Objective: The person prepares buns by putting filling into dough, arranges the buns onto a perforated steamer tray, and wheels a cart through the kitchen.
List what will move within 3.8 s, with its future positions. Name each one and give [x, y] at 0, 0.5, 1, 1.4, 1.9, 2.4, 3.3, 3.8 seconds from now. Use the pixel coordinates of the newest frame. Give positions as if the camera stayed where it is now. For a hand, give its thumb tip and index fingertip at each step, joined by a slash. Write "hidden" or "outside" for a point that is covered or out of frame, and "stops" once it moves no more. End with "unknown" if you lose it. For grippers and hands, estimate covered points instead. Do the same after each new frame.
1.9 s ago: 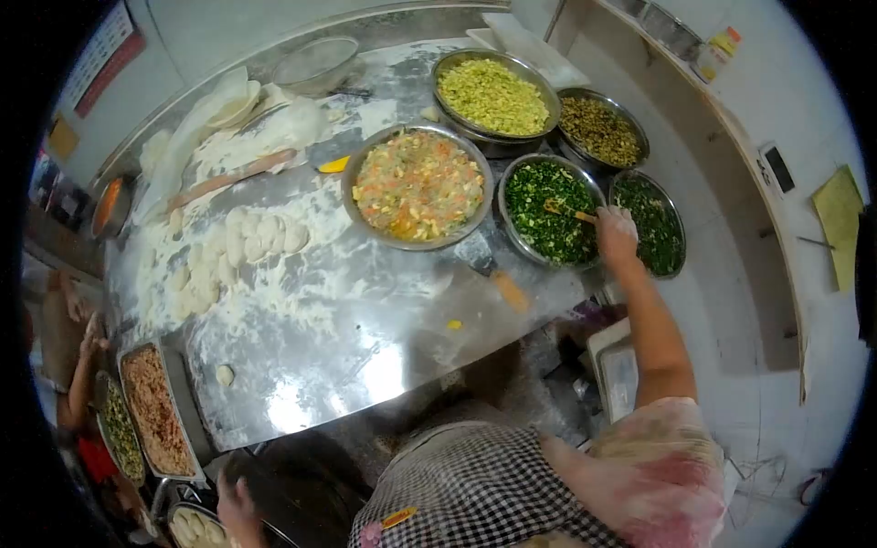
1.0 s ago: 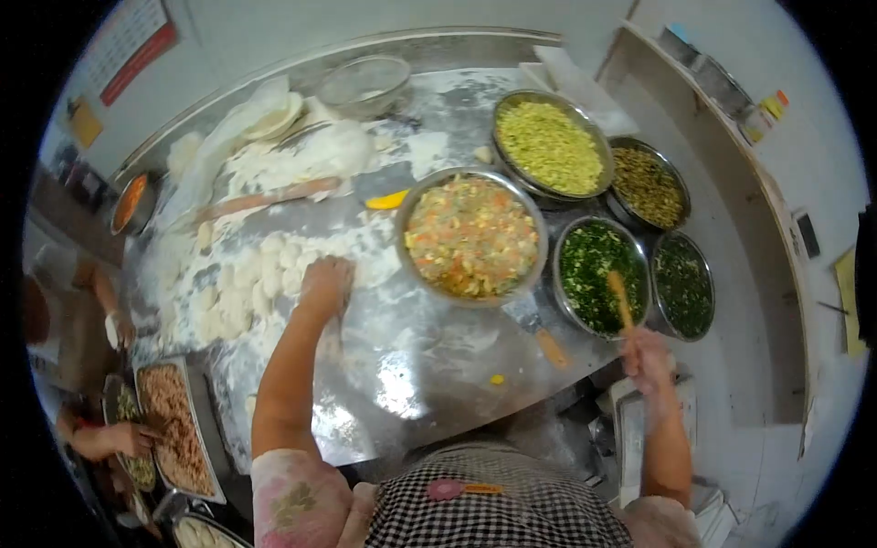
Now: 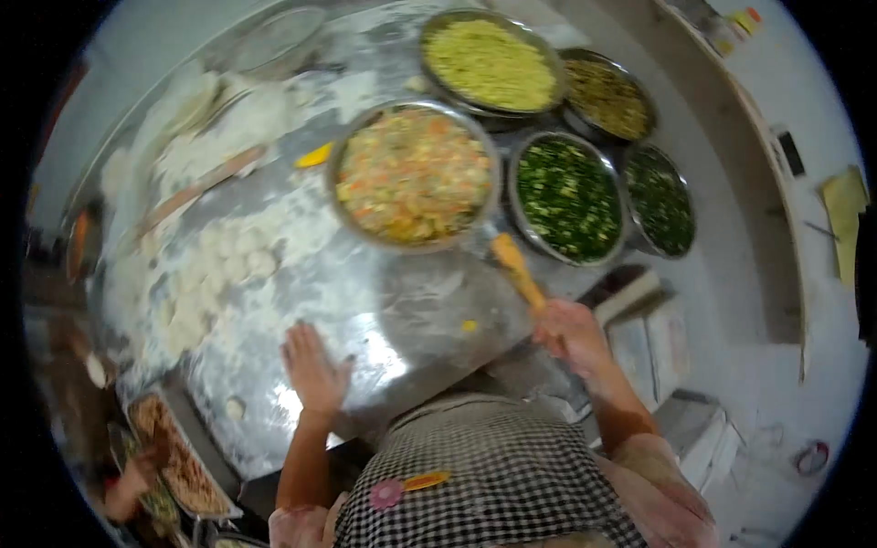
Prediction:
wooden filling spatula: [519, 271] [570, 234] [378, 307] [479, 138] [603, 92] [622, 87] [650, 80] [645, 84]
dough piece made into a bun: [314, 362] [327, 365] [343, 362] [452, 260] [612, 89] [604, 83] [626, 75] [615, 80]
left hand: [348, 352]/[305, 326] [370, 387]/[347, 355] [339, 354]/[336, 356] [487, 251]/[478, 244] [618, 98]/[608, 94] [608, 91]/[598, 84] [627, 81]/[616, 72] [617, 88]/[608, 80]
right hand: [546, 312]/[535, 315] [578, 292]/[567, 285] [394, 349]/[398, 349] [499, 187]/[486, 191] [622, 105]/[615, 105] [649, 86]/[645, 87] [656, 99]/[653, 93] [656, 96]/[649, 96]

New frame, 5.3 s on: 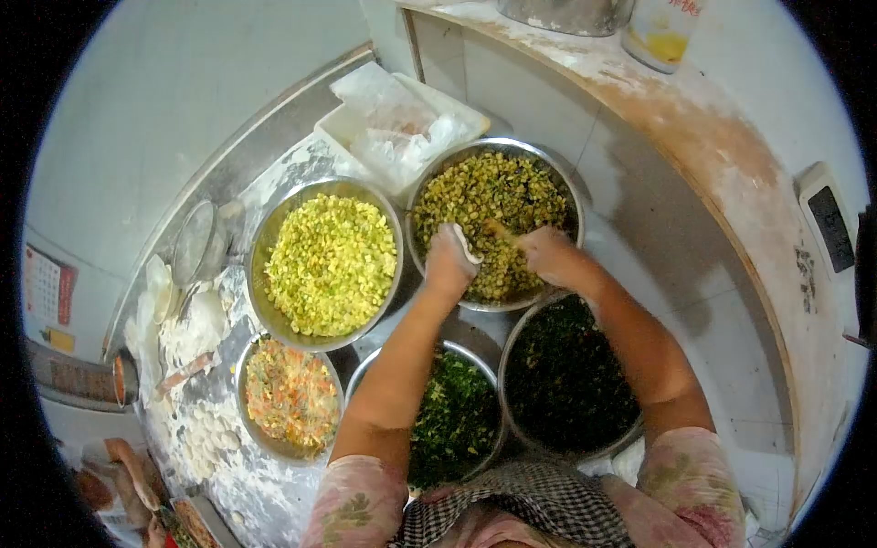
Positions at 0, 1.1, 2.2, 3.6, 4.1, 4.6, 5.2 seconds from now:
wooden filling spatula: [504, 234] [500, 221] [490, 250] [497, 290] stops
dough piece made into a bun: [466, 245] [451, 234] [459, 250] [289, 510] [314, 515] [304, 523] [397, 546]
left hand: [478, 257]/[451, 233] [474, 242]/[455, 221] [482, 267]/[477, 233] outside outside/[258, 545] outside outside
right hand: [529, 256]/[518, 253] [542, 259]/[525, 244] [543, 266]/[514, 249] outside outside outside outside

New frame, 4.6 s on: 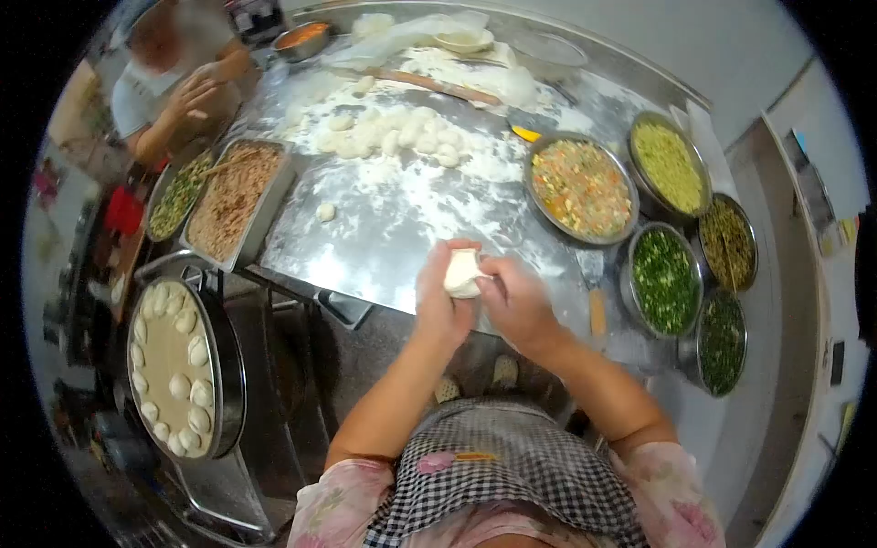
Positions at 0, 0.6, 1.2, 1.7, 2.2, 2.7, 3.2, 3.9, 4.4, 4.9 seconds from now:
dough piece made into a bun: [462, 274] [487, 375] [527, 337] [553, 318] [562, 295] [507, 274] [232, 356] [177, 330] stops
left hand: [432, 245]/[461, 244] [492, 345]/[513, 356] [543, 304]/[559, 319] [573, 278]/[591, 292] [575, 253]/[591, 262] [492, 246]/[510, 246] [193, 362]/[201, 340] [221, 368]/[245, 354] [433, 174]/[425, 160] [409, 210]/[416, 192]
right hand: [479, 283]/[484, 270] [495, 381]/[494, 375] [609, 308]/[605, 291] [736, 245]/[737, 247] [737, 222]/[737, 224] [525, 268]/[522, 258] [197, 377]/[178, 366] [195, 311]/[200, 306] [504, 266]/[503, 280] [532, 242]/[536, 251]

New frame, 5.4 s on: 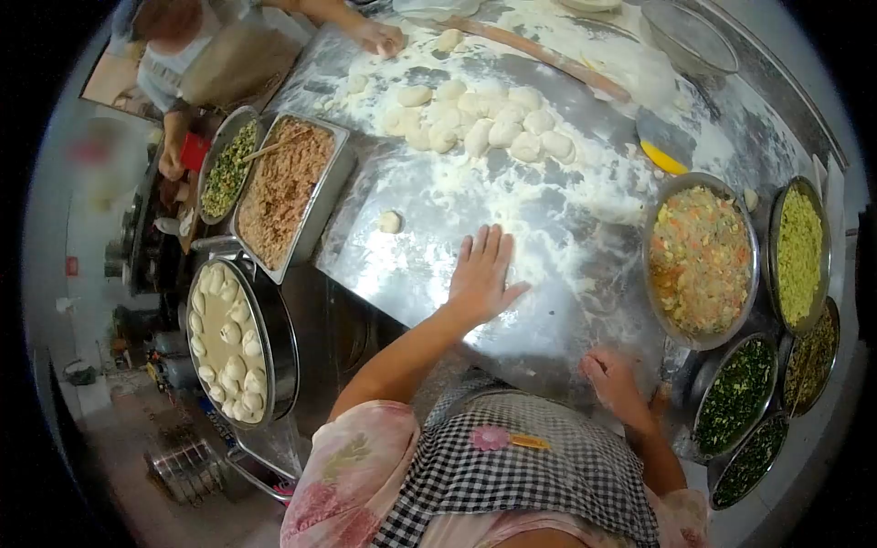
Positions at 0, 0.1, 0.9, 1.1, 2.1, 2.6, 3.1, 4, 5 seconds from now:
wooden filling spatula: hidden hidden hidden hidden hidden [821, 426] [826, 383] [831, 386] [822, 392]
dough piece made into a bun: [480, 259] [479, 261] [468, 277] [468, 278] [484, 279] [639, 365] [795, 359] [808, 338] [803, 350]
small dough ball: [389, 221] [389, 221] [451, 333] [415, 251] [418, 200] [418, 200] hidden hidden hidden
left hand: [522, 282]/[505, 236] [507, 256]/[494, 217] [439, 331]/[453, 317] [412, 255]/[389, 197] [479, 277]/[466, 269] [650, 391]/[665, 370] [801, 373]/[803, 362] [806, 357]/[813, 330] [799, 359]/[814, 337]
right hand: [585, 362]/[586, 366] [576, 363]/[576, 366] [474, 321]/[473, 315] [483, 281]/[483, 272] [530, 339]/[534, 327] [725, 374]/[725, 361] [807, 390]/[808, 388] [811, 381]/[812, 366] [803, 393]/[804, 378]

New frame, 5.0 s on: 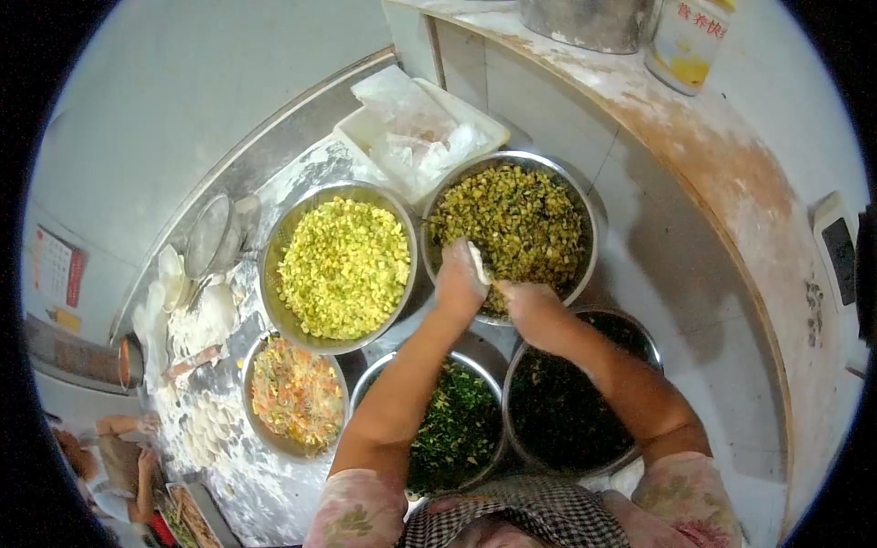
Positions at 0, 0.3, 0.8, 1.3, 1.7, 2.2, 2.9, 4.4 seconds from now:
wooden filling spatula: [496, 284] [494, 275] [495, 281] [525, 251] [508, 215] [502, 247] [533, 278] [533, 278]
dough piece made into a bun: [477, 263] [476, 259] [478, 263] [454, 254] [487, 276] [465, 287] [385, 472] [281, 533]
left hand: [486, 273]/[463, 239] [484, 273]/[463, 238] [484, 273]/[466, 240] [476, 264]/[452, 234] [513, 310]/[498, 244] [483, 292]/[480, 266] [428, 480]/[390, 424] [259, 516]/[273, 513]
right hand: [516, 295]/[501, 283] [509, 289]/[497, 278] [514, 301]/[507, 296] [549, 279]/[543, 260] [506, 278]/[503, 265] [547, 281]/[533, 261] [400, 480]/[388, 460] [290, 544]/[288, 537]

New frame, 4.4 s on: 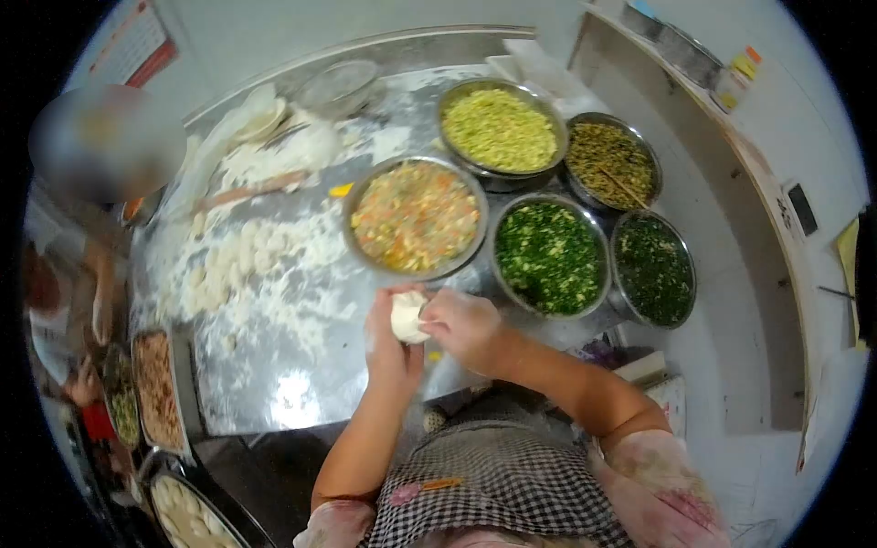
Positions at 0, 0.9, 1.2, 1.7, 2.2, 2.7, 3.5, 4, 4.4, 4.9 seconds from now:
dough piece made into a bun: [410, 316] [528, 201] [515, 202] [513, 202] [507, 221] [512, 214] [330, 313] outside outside outside
left hand: [377, 292]/[404, 289] [484, 221]/[505, 231] [469, 222]/[494, 231] [470, 224]/[490, 234] [462, 238]/[479, 245] [467, 235]/[487, 242] [322, 299]/[340, 289] [205, 505]/[207, 499] outside/[201, 547] outside
right hand: [428, 327]/[432, 312] [583, 147]/[582, 145] [570, 148]/[574, 146] [582, 147]/[585, 150] [637, 150]/[638, 153] [575, 159]/[579, 155] [412, 223]/[406, 212] [221, 516]/[214, 511] outside outside

